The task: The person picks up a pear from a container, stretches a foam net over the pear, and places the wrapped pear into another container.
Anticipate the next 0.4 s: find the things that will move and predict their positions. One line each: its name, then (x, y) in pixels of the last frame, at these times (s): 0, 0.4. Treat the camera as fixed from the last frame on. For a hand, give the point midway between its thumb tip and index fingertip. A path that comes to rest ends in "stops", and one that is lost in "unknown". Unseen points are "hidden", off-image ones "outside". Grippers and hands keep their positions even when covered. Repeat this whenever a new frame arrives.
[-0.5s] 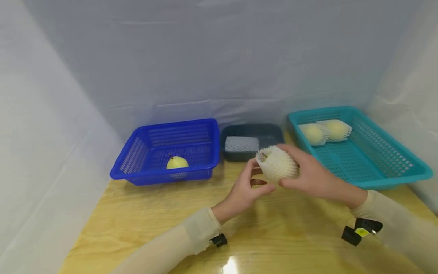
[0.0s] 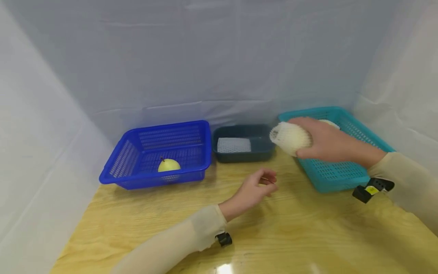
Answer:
pear wrapped in white foam net: (292, 138) (308, 129)
left hand: (270, 178) (286, 174)
right hand: (282, 137) (297, 130)

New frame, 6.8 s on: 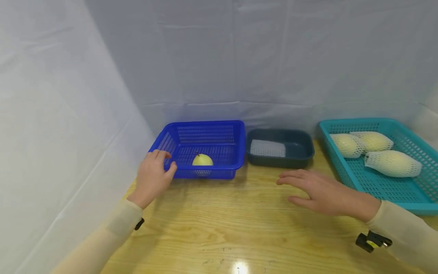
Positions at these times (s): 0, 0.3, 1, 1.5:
left hand: (169, 160) (159, 156) (148, 152) (149, 161)
right hand: (274, 188) (274, 190) (269, 189) (255, 183)

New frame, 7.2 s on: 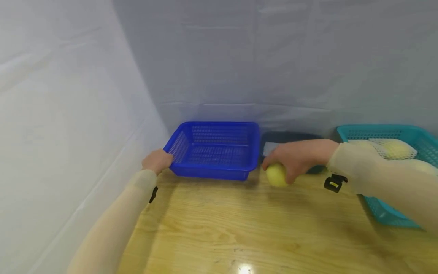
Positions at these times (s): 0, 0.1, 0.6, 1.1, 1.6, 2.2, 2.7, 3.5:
yellow pear with stem: hidden (280, 179) (285, 191) stops

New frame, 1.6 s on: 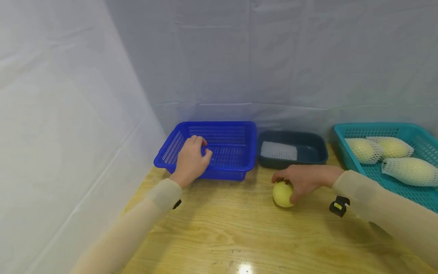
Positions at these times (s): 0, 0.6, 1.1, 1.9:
left hand: (202, 148) (249, 176) (260, 192) (263, 198)
right hand: (273, 190) (272, 189) (281, 169) (275, 144)

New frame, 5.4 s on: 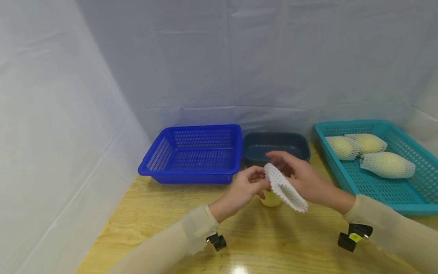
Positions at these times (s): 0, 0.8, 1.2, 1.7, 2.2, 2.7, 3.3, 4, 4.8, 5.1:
white foam net sleeve: (284, 188) (286, 191) (272, 186) (284, 187) (276, 185) (274, 183) (272, 187) stops
left hand: (264, 176) (262, 180) (257, 178) (264, 176) (255, 175) (252, 177) (251, 180) (251, 183) (249, 184) (252, 181)
right hand: (262, 164) (267, 168) (270, 165) (274, 162) (271, 165) (273, 168) (271, 173) (273, 180) stops

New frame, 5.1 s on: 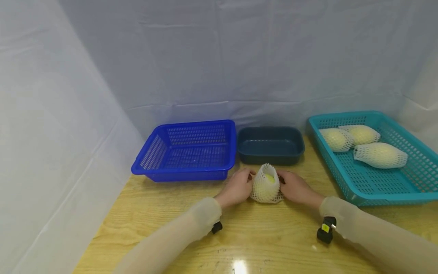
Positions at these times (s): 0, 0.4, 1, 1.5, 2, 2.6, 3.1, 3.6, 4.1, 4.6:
yellow pear with stem: (266, 187) (266, 187) (266, 188) (267, 176) (266, 173) (266, 177) (264, 175) stops
white foam net sleeve: (266, 185) (266, 186) (266, 187) (267, 175) (265, 172) (266, 177) (264, 174) stops
left hand: (247, 176) (256, 183) (254, 187) (256, 175) (259, 171) (258, 175) (254, 170) stops
right hand: (267, 175) (266, 176) (263, 184) (263, 174) (264, 172) (264, 168) (264, 168) (261, 172) (263, 172) (263, 166)

